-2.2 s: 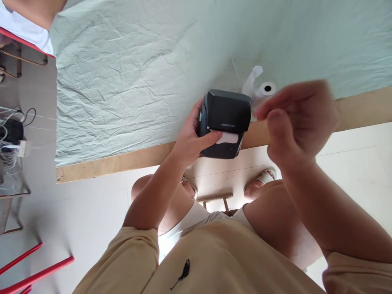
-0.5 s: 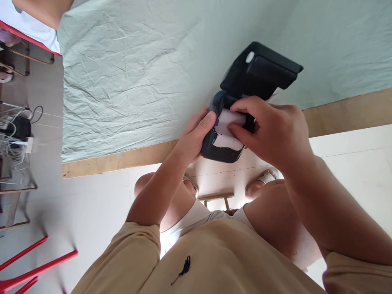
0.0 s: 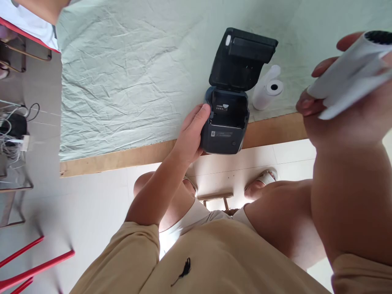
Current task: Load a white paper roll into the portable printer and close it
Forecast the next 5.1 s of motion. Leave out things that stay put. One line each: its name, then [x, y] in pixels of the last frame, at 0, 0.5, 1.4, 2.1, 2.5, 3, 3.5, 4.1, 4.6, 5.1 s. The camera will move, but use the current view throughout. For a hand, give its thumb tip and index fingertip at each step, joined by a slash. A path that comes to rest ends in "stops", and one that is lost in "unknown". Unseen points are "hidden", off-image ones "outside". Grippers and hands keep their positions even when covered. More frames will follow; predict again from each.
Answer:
thin white paper roll with wide black core: [350, 72] [335, 76] [317, 80] stops
thick white paper roll with small core: [268, 94] [268, 94] [268, 94] [268, 102] [287, 86] [231, 113] [231, 122] hidden hidden hidden
left hand: [203, 93]/[217, 114] [207, 95]/[217, 113] [208, 97]/[217, 110] [204, 94]/[215, 114] [216, 102]/[219, 110] [217, 105]/[220, 109] [228, 126]/[219, 98] [227, 113]/[221, 109] [204, 95]/[219, 107] [197, 94]/[213, 114]
right hand: [329, 61]/[317, 58] [310, 75]/[325, 73] [257, 107]/[265, 78] [259, 112]/[259, 83] [256, 107]/[293, 59] [239, 112]/[230, 115] [261, 103]/[276, 56] [231, 130]/[235, 95] [233, 133]/[240, 88] [233, 135]/[236, 95]

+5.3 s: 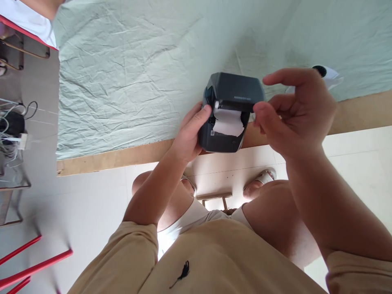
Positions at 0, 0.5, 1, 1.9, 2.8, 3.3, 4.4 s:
black portable printer: [228, 115] [229, 124] [225, 117] [226, 118] stops
thin white paper roll with wide black core: [322, 75] [322, 75] [322, 75] [324, 67] [235, 105] [230, 115] hidden
thick white paper roll with small core: [228, 119] [230, 124] [278, 85] [259, 88] stops
left hand: [205, 93]/[221, 110] [222, 99]/[224, 117] [212, 99]/[218, 107] [214, 101]/[218, 108] [222, 109]/[222, 106] [225, 120]/[213, 92] [226, 115]/[216, 100]
right hand: [248, 108]/[255, 91] [232, 125]/[227, 113] [254, 97]/[262, 91] [291, 95]/[340, 46] [240, 108]/[230, 104] [240, 111]/[237, 128] [228, 121]/[260, 126]

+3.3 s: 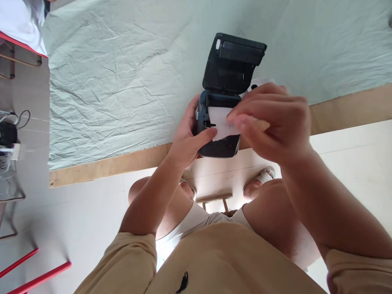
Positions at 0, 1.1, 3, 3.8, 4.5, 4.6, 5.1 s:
thin white paper roll with wide black core: [222, 119] hidden hidden [295, 81] stops
thick white paper roll with small core: [252, 88] [252, 88] [252, 88] [249, 101] [254, 100] [254, 99] [267, 89]
left hand: [219, 123]/[206, 95] [220, 119]/[209, 103] [204, 103]/[210, 109] [203, 103]/[210, 109] [203, 105]/[211, 110] [203, 105]/[211, 110] [208, 105]/[212, 106]
right hand: [232, 115]/[231, 131] [223, 124]/[255, 127] unknown

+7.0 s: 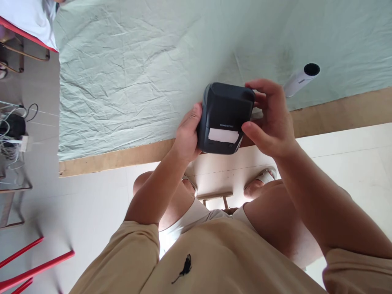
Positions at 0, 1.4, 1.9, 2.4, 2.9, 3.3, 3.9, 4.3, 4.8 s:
thin white paper roll with wide black core: [302, 79] [302, 79] [302, 79] [291, 84] [237, 97] [227, 104] [226, 113] [227, 117] hidden
thick white paper roll with small core: hidden [291, 83] [260, 94] stops
left hand: [194, 93]/[216, 110] [205, 96]/[219, 110] [207, 97]/[218, 110] [213, 99]/[218, 111] [215, 99]/[218, 112] [214, 100]/[221, 111] [209, 98]/[218, 107] [228, 112]/[218, 93] [234, 125]/[218, 96]
right hand: [235, 130]/[241, 87] [259, 95]/[269, 89] [278, 97]/[291, 64] [275, 103]/[285, 71] [246, 107]/[238, 90] [238, 105]/[234, 108] [242, 113]/[231, 116] [256, 99]/[267, 59] [241, 124]/[242, 115]

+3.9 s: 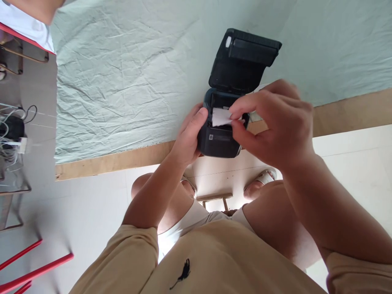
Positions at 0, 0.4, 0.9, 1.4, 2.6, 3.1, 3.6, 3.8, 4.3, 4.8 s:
thin white paper roll with wide black core: [223, 117] [224, 121] hidden hidden [233, 131] [321, 74] [313, 76] [309, 77] stops
left hand: [206, 101]/[215, 110] [225, 116]/[215, 95] [231, 129]/[215, 98] [212, 99]/[219, 105] [212, 102]/[218, 119] [203, 99]/[212, 115] [204, 102]/[213, 113] [201, 102]/[213, 114] [205, 101]/[215, 113] [203, 99]/[214, 114]
right hand: [240, 116]/[228, 119] [254, 102]/[264, 62] [238, 127]/[240, 118] [236, 127]/[245, 123] [237, 130]/[230, 112] [296, 91]/[322, 70] unknown

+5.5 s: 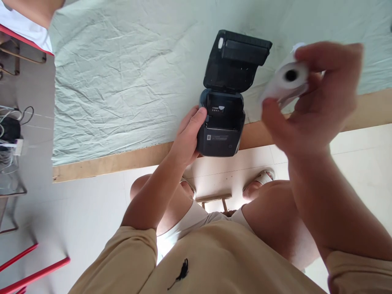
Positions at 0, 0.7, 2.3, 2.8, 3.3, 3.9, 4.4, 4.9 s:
thin white paper roll with wide black core: [304, 79] [304, 79] [304, 79] [304, 79] [304, 79] [304, 79] [304, 79] [295, 84]
thick white paper roll with small core: [283, 84] [222, 117] hidden hidden [229, 122] [291, 81] [257, 95] [257, 95]
left hand: [200, 98]/[212, 115] [214, 108]/[216, 112] [197, 96]/[213, 102] [187, 94]/[204, 118] [208, 103]/[218, 119] [195, 96]/[215, 114] [200, 100]/[213, 113] [199, 100]/[213, 112]
right hand: [257, 107]/[271, 70] [230, 118]/[224, 126] [232, 121]/[231, 89] [224, 137]/[234, 97] [238, 110]/[236, 112] [274, 80]/[274, 80] [250, 107]/[261, 80] [283, 99]/[295, 69]

